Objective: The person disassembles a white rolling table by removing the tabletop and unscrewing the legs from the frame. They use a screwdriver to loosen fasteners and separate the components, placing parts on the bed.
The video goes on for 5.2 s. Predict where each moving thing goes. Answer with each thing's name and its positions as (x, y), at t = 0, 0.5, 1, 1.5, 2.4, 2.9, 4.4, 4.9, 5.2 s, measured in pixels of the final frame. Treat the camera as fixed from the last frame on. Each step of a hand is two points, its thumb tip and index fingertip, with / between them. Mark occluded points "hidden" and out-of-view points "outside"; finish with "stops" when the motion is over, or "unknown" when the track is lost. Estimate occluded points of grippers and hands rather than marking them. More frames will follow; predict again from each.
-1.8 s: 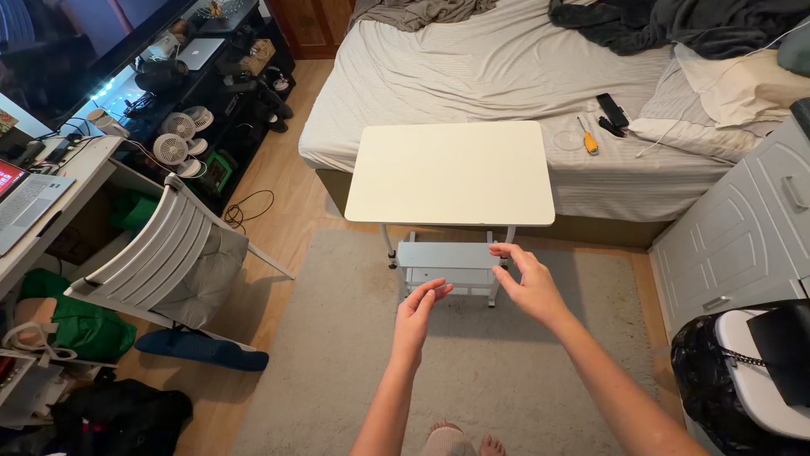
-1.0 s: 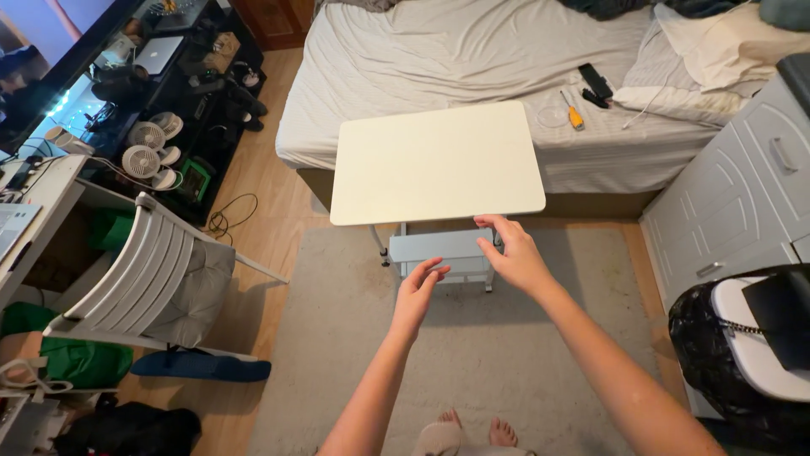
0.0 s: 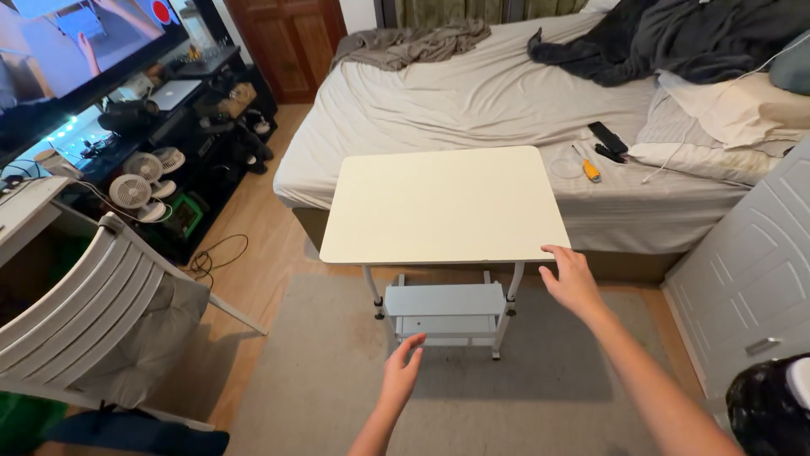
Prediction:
left hand: (421, 345)/(422, 330) (419, 348)/(424, 336) (436, 334)/(438, 322) (447, 335)/(450, 323) (444, 262)/(428, 239) (416, 263)/(421, 233) (400, 344)/(377, 322) (406, 339)/(389, 330) (392, 332)/(380, 325)
right hand: (542, 267)/(544, 244) (551, 252)/(555, 233) (542, 255)/(551, 236) (544, 253)/(551, 229) (543, 253)/(547, 230) (542, 252)/(544, 229) (519, 225)/(526, 210) (502, 220)/(497, 210) (494, 237)/(500, 220)

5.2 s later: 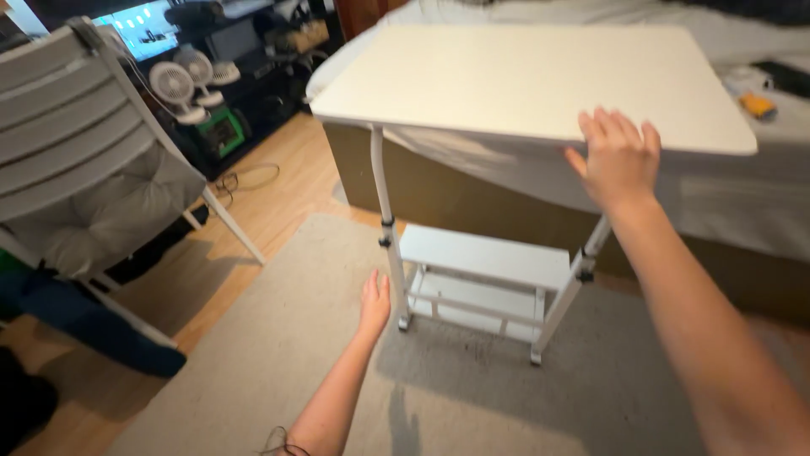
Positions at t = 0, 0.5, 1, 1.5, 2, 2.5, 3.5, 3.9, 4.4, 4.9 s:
white rolling table: (506, 152) (501, 144) (507, 168) (516, 143) (519, 142) (517, 135) (518, 145) (531, 113) (538, 61) outside
black star knob: (586, 276) (555, 258) (565, 283) (574, 268) (584, 250) (588, 240) (583, 234) (617, 199) (661, 86) hidden
left hand: (387, 280)/(376, 269) (406, 256)/(366, 239) (387, 260)/(381, 251) (423, 141)/(400, 86) (461, 127)/(466, 88) (456, 105)/(463, 68) (438, 91)/(450, 67) (457, 8)/outside outside outside
right hand: (568, 153)/(586, 121) (572, 147)/(576, 124) (593, 181)/(647, 164) (596, 261)/(597, 252) (577, 262)/(581, 265) (584, 266)/(587, 270) (584, 273)/(585, 279) (594, 266)/(597, 274) (621, 227)/(628, 235) outside

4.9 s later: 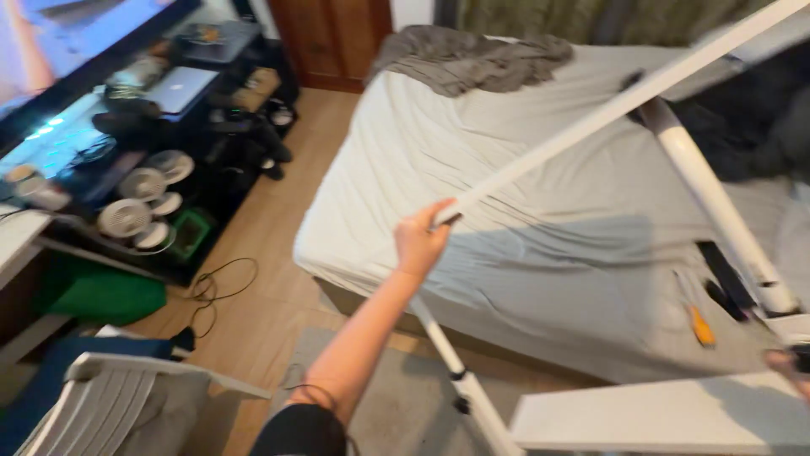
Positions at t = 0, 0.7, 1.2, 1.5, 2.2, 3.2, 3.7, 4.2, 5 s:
white rolling table: (607, 279) (612, 215) (550, 160) (530, 176) (487, 171) (458, 153) (459, 153) (449, 128) (487, 130)
black star knob: hidden hidden (640, 114) (522, 133) (425, 157) (381, 201) hidden hidden (511, 229)
left hand: (448, 218)/(451, 197) (452, 203)/(444, 191) (450, 206)/(445, 208) (450, 229)/(450, 237) (428, 271)/(421, 276) (443, 283)/(438, 291) (365, 124)/(340, 109) (364, 102)/(363, 104) (367, 112)/(366, 116)
right hand: (694, 291)/(719, 297) (624, 121)/(643, 111) (577, 103)/(598, 92) (525, 108)/(542, 99) (434, 124)/(434, 123) (389, 175)/(389, 169) (370, 181)/(366, 172) (365, 208)/(358, 193) (531, 222)/(540, 228)

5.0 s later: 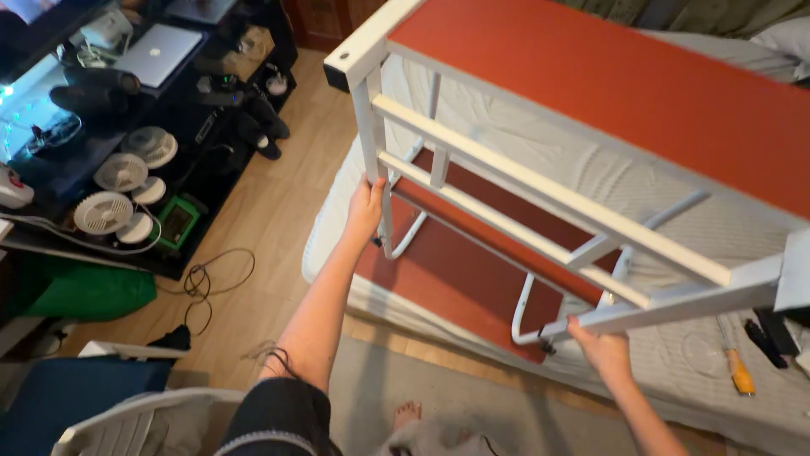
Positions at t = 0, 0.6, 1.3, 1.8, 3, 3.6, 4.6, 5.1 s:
white rolling table: (532, 209) (511, 205) (518, 205) (513, 212) (514, 213) (518, 213) (530, 211) (524, 219)
black star knob: (548, 348) (558, 335) (574, 321) (579, 321) (581, 313) (589, 330) (588, 311) (592, 308)
left hand: (382, 178)/(381, 174) (383, 196)/(382, 193) (393, 215)/(391, 205) (394, 224)/(394, 214) (399, 206)/(388, 193) (406, 223)/(386, 199) (407, 220)/(387, 199) (414, 225)/(396, 206)
right hand: (570, 321)/(579, 325) (580, 315)/(578, 309) (595, 288)/(593, 283) (601, 285)/(600, 279) (582, 335)/(584, 326) (605, 284)/(621, 283) (579, 310)/(589, 313) (580, 307)/(589, 313)

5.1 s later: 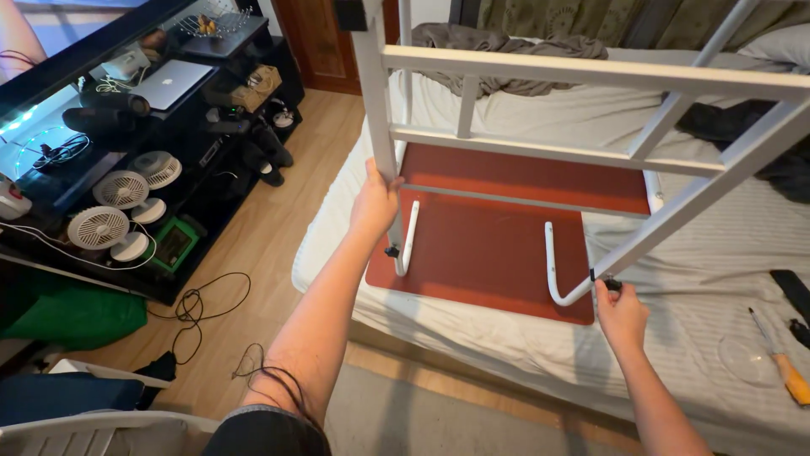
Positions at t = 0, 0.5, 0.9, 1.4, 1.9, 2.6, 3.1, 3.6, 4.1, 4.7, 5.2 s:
left hand: (398, 181)/(378, 162) (395, 190)/(372, 170) (396, 197)/(386, 190) (391, 205)/(373, 189) (394, 208)/(373, 185) (396, 211)/(377, 187) (399, 211)/(377, 187) (399, 213)/(377, 188) (398, 214)/(378, 187) (397, 214)/(373, 189) (390, 215)/(363, 188)
right hand: (598, 284)/(610, 293) (592, 271)/(588, 287) (599, 266)/(605, 280) (596, 267)/(594, 281) (597, 268)/(607, 276) (593, 280)/(607, 278) (597, 279)/(602, 288) (600, 277)/(592, 289) (602, 279)/(603, 286) (610, 276)/(591, 281) (601, 278)/(610, 282)

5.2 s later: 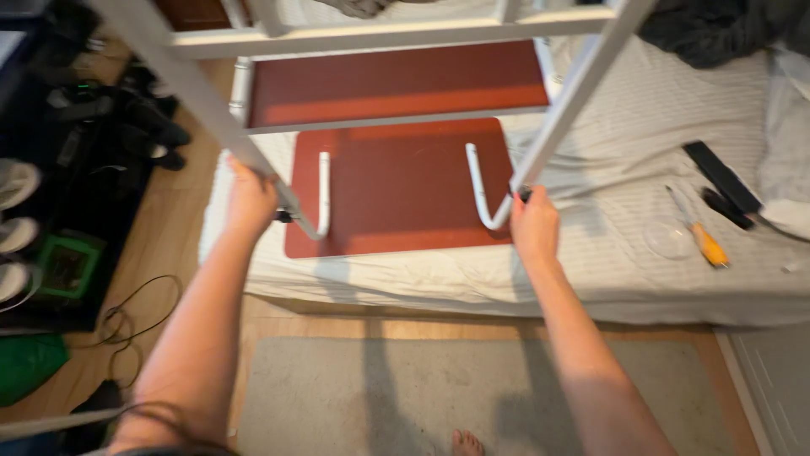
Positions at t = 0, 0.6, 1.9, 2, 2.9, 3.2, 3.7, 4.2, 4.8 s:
white rolling table: (399, 98) (399, 84) (406, 92) (408, 91) (415, 89) (434, 87) (439, 88) (434, 80) (422, 76)
black star knob: (525, 195) (529, 192) (525, 198) (535, 196) (538, 194) (546, 208) (552, 208) (559, 208) (546, 207)
left hand: (273, 178)/(227, 152) (271, 173)/(230, 148) (277, 174)/(249, 152) (280, 173)/(256, 155) (295, 170)/(294, 174) (305, 165)/(303, 165) (302, 147)/(294, 141) (289, 130)/(291, 130) (284, 127)/(275, 112)
right hand: (516, 193)/(527, 194) (518, 193)/(532, 192) (525, 190)/(540, 183) (520, 193)/(538, 175) (517, 190)/(529, 181) (524, 203)/(539, 193) (542, 199)/(557, 195) (548, 201)/(564, 211) (552, 198)/(546, 205)

